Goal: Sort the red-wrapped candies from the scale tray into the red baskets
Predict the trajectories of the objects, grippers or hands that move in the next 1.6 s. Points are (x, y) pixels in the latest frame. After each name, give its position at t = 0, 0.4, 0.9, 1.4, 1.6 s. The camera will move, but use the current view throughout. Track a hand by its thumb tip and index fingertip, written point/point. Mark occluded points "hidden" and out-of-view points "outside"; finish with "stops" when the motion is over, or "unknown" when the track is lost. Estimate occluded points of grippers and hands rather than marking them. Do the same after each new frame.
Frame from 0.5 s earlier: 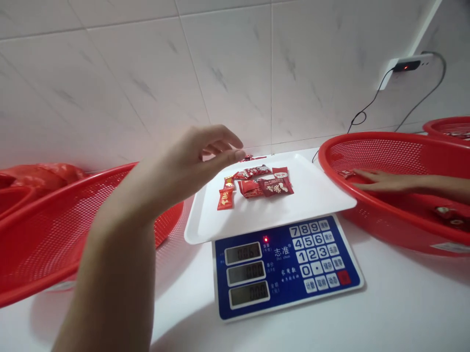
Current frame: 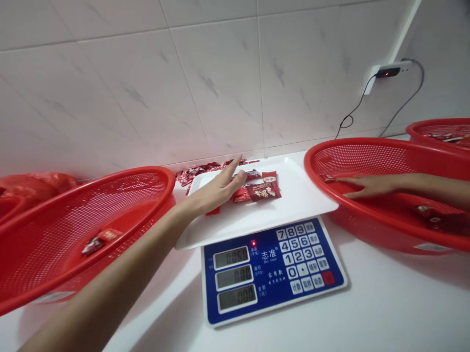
dark red square candy packet: (264, 192) (276, 186) (244, 155) (184, 123) (152, 120)
bunch of red-wrapped candies: (248, 186) (239, 188) (227, 191) (202, 157) (171, 157)
orange-red candy with yellow lettering: (213, 210) (213, 210) (213, 210) (213, 210) (199, 202)
left hand: (251, 169)/(240, 155) (289, 203)/(279, 177) (259, 167)/(251, 171) (215, 124)/(208, 135) (187, 124)/(183, 137)
right hand: (340, 193)/(327, 177) (344, 191)/(327, 182) (307, 160)/(291, 151) (205, 215)/(210, 197) (213, 205)/(210, 202)

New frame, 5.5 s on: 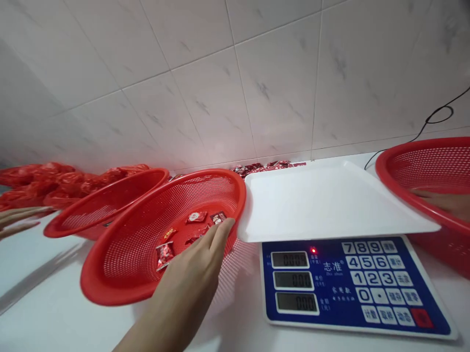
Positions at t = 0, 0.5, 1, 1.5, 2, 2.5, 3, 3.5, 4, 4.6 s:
slim dark red candy: hidden hidden hidden hidden (316, 164) (315, 187) stops
small orange candy with white lettering: hidden hidden hidden (369, 190) (357, 175) (346, 166) (322, 168) (303, 170) (282, 194) (282, 194)
red and cream candy packet: hidden hidden hidden (353, 154) (370, 133) (376, 127) (348, 154) (355, 144) (335, 173) (313, 177)
left hand: (201, 250)/(232, 221) (319, 185)/(330, 181) (406, 176)/(371, 151) (316, 170)/(310, 167) (312, 165)/(310, 162) (336, 174)/(320, 170) (328, 182)/(322, 167) (296, 171)/(307, 166) (324, 167)/(314, 171) (302, 177)/(297, 179)

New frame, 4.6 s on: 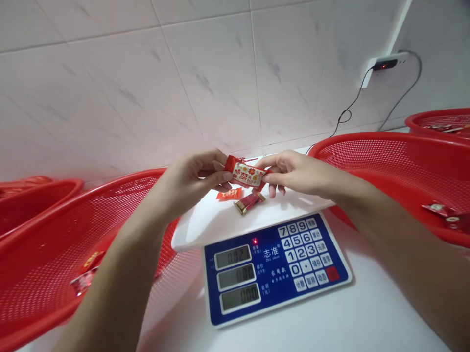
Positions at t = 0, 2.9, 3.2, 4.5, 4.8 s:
red and cream candy packet: (246, 173) (245, 185) stops
dark red packet with gold print: hidden (407, 186) (294, 178) (248, 154) (248, 182)
small red candy: hidden hidden (340, 131) (288, 164) (288, 164)
left hand: (236, 175)/(231, 177) (229, 154)/(229, 163) (271, 174)/(266, 177) (239, 162)/(235, 161) (234, 175)/(237, 180)
right hand: (257, 183)/(242, 183) (403, 174)/(413, 175) (282, 150)/(281, 144) (260, 137)/(267, 170) (267, 165)/(266, 172)

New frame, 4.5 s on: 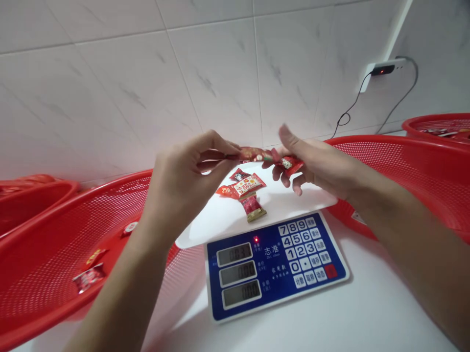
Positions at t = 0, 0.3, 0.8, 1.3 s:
dark red packet with gold print: (251, 154) (250, 181) (241, 187) hidden
small red candy: (289, 164) (288, 165) (290, 134) (260, 172)
left hand: (242, 162)/(238, 160) (237, 175)/(239, 180) (231, 170)/(232, 172) (268, 186)/(259, 177)
right hand: (263, 138)/(269, 170) (268, 165)/(268, 172) (278, 135)/(282, 141) (240, 187)/(255, 165)

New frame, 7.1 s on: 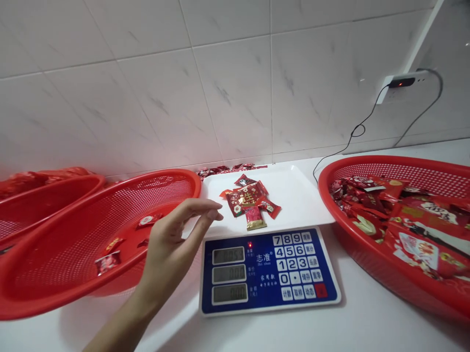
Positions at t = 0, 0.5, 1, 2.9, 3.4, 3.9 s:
small red candy: (269, 207) (269, 207) (270, 211) (255, 194) stops
orange-red candy packet: hidden (273, 179) (272, 193) stops
left hand: (212, 210)/(219, 209) (230, 219)/(247, 219) (270, 217)/(281, 220) (236, 174)/(236, 176) (235, 173)/(236, 176) (229, 172)/(232, 175)

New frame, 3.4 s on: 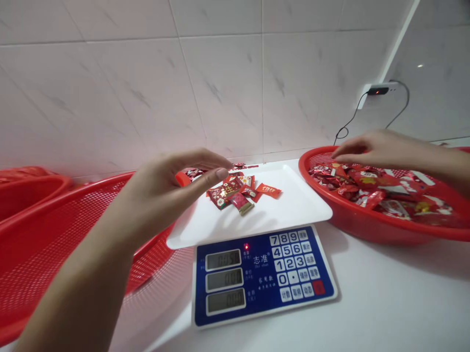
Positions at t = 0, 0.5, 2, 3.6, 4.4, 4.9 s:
orange-red candy packet: (269, 191) (269, 191) (269, 191) hidden (256, 197) (332, 165)
left hand: (235, 170)/(233, 174) (228, 169)/(231, 173) (235, 171)/(233, 173) (238, 180)/(239, 183) (245, 193)/(247, 208) (232, 192)/(240, 192)

